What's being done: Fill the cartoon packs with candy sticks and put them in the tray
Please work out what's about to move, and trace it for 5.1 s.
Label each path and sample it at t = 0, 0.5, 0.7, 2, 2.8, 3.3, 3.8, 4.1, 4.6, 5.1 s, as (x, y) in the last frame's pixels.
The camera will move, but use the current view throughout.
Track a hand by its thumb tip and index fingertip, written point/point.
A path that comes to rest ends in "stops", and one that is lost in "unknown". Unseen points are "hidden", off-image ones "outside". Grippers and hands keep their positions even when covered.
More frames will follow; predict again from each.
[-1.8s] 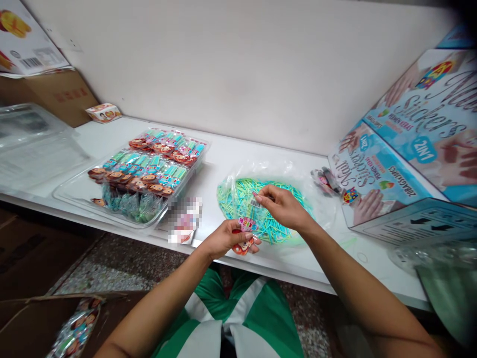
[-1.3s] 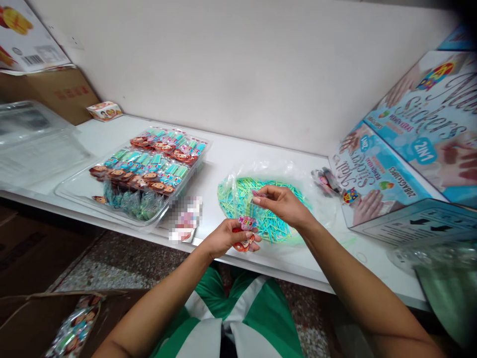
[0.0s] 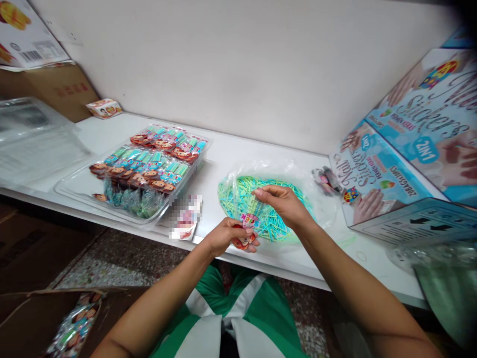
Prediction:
clear cartoon girl candy pack: (250, 222) (251, 225) (248, 228) (256, 254) (251, 263) (243, 254) (245, 255) (246, 256) (246, 260) (246, 261)
left hand: (255, 231)/(256, 236) (252, 230)/(255, 234) (255, 227)/(254, 232) (266, 251)/(268, 260) (263, 239)/(261, 240) (255, 233)/(254, 236) (256, 233)/(256, 237) (256, 234)/(259, 237) stops
right hand: (257, 192)/(255, 197) (258, 191)/(255, 202) (254, 197)/(248, 202) (264, 211)/(253, 216) (253, 218)/(250, 214) (255, 219)/(252, 219) stops

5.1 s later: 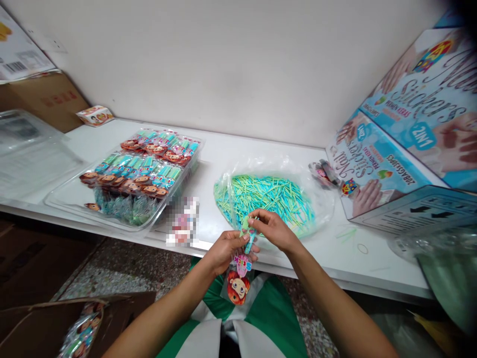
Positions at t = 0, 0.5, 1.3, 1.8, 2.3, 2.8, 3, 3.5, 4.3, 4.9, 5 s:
clear cartoon girl candy pack: (241, 264) (240, 264) (235, 255) (236, 254) (234, 252) (240, 233) (241, 232) (242, 233) (243, 230) (244, 236) (242, 235)
left hand: (251, 236)/(255, 240) (250, 237)/(255, 241) (246, 236)/(245, 233) (248, 237)/(247, 233) (245, 235)/(245, 229) (248, 251)/(250, 238) (247, 248)/(250, 242) (246, 241)/(252, 246) (246, 241)/(252, 241) (245, 242)/(244, 252) (242, 240)/(244, 248)
right hand: (250, 221)/(248, 222) (251, 223)/(244, 217) (257, 203)/(250, 192) (247, 203)/(247, 192) (246, 217)/(245, 213) (258, 220)/(261, 196) (260, 220)/(264, 195) (250, 208)/(248, 211) (239, 210)/(234, 213) (241, 204)/(237, 205) (243, 203)/(239, 202)

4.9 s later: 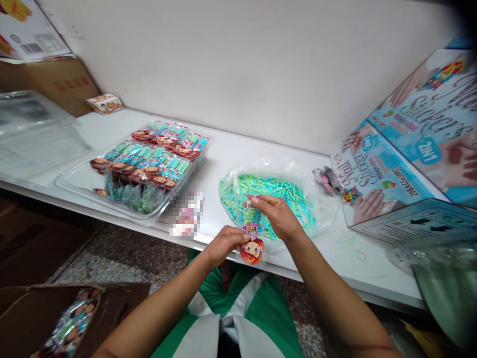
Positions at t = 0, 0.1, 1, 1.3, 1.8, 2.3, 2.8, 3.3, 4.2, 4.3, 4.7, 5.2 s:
clear cartoon girl candy pack: (252, 231) (251, 230) (250, 231) (253, 228) (252, 230) (249, 231) (250, 229) (251, 228) (266, 216) (267, 214) (263, 221) (261, 222)
left hand: (252, 237)/(251, 247) (249, 235)/(251, 243) (255, 241)/(259, 244) (256, 244)/(260, 234) (251, 237)/(255, 238) (251, 234)/(254, 236) (253, 237)/(258, 241) (255, 237)/(258, 241) (250, 244)/(249, 225) (252, 244)/(252, 225) (261, 232)/(264, 239) (259, 234)/(262, 239)
right hand: (252, 200)/(247, 201) (253, 199)/(249, 198) (255, 202)/(246, 205) (252, 212)/(242, 212) (248, 206)/(243, 208) (249, 209)/(240, 205) (252, 202)/(246, 204) (256, 198)/(249, 199) (278, 191)/(264, 191) (279, 188)/(264, 190) (274, 184)/(263, 189) (273, 187)/(262, 190)

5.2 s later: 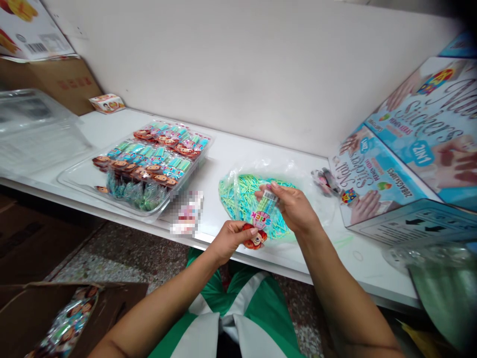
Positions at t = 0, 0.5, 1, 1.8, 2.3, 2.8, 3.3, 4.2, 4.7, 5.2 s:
clear cartoon girl candy pack: (261, 219) (265, 212) (259, 220) (243, 223) (192, 206) (62, 165) (105, 173) (103, 178) stops
left hand: (259, 230)/(262, 236) (255, 239)/(255, 220) (261, 230)/(264, 236) (249, 225)/(247, 224) (202, 212)/(207, 209) (69, 160)/(68, 167) (107, 175)/(104, 176) unknown
right hand: (273, 184)/(262, 188) (276, 196)/(261, 192) (269, 189)/(258, 188) (253, 198)/(242, 196) (219, 204)/(208, 195) (239, 202)/(234, 200) (242, 205)/(237, 203) (234, 211)/(230, 212) (237, 214)/(233, 213) (237, 214)/(232, 213)

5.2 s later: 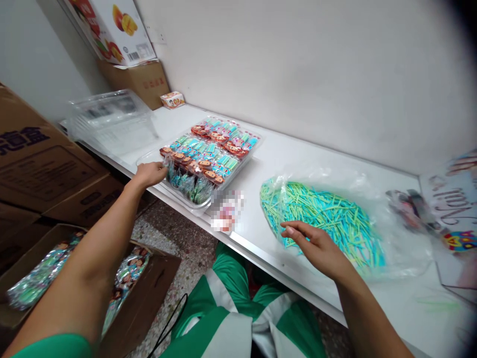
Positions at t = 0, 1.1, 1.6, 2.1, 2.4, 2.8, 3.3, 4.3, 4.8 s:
clear cartoon girl candy pack: hidden (229, 211) (241, 212) (263, 232) (305, 239) (338, 248) (341, 273) (304, 265) (304, 246)
left hand: (168, 170)/(165, 172) (199, 217)/(203, 213) (226, 226)/(230, 232) (270, 235)/(270, 240) (313, 250)/(303, 256) (343, 265)/(332, 268) (348, 273)/(340, 274) (324, 249)/(316, 250) (324, 231)/(316, 233)
right hand: (289, 231)/(281, 226) (225, 231)/(222, 225) (252, 212)/(246, 218) (296, 257)/(291, 245) (320, 263)/(313, 263) (367, 274)/(350, 274) (362, 296)/(348, 295) (329, 236)/(334, 242) (345, 224)/(340, 226)

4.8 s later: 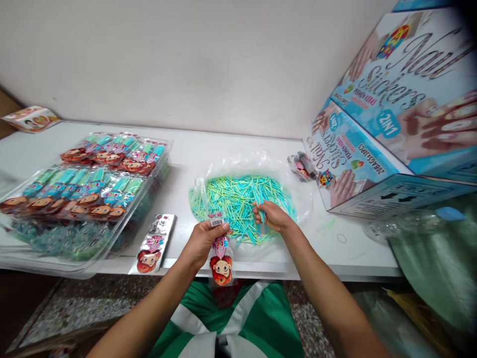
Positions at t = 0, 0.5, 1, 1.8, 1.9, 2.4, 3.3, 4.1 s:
clear cartoon girl candy pack: (219, 249) (233, 189) (250, 189) (246, 217) (247, 228) (228, 228) (222, 238) (225, 233)
bunch of blue candy sticks: (260, 218) (247, 208) (253, 204) (261, 205) (250, 210) (256, 205) (250, 215) (239, 225)
left hand: (230, 225)/(229, 227) (243, 176)/(243, 179) (262, 181)/(261, 184) (254, 201)/(254, 198) (257, 208)/(257, 201) (242, 216)/(239, 219) (240, 224)/(238, 224) (238, 228)/(236, 232)
right hand: (255, 205)/(254, 207) (250, 217)/(255, 226) (250, 210)/(251, 217) (269, 195)/(262, 196) (263, 199)/(254, 200) (253, 206)/(255, 215) (246, 222)/(251, 227) (247, 232)/(253, 234)

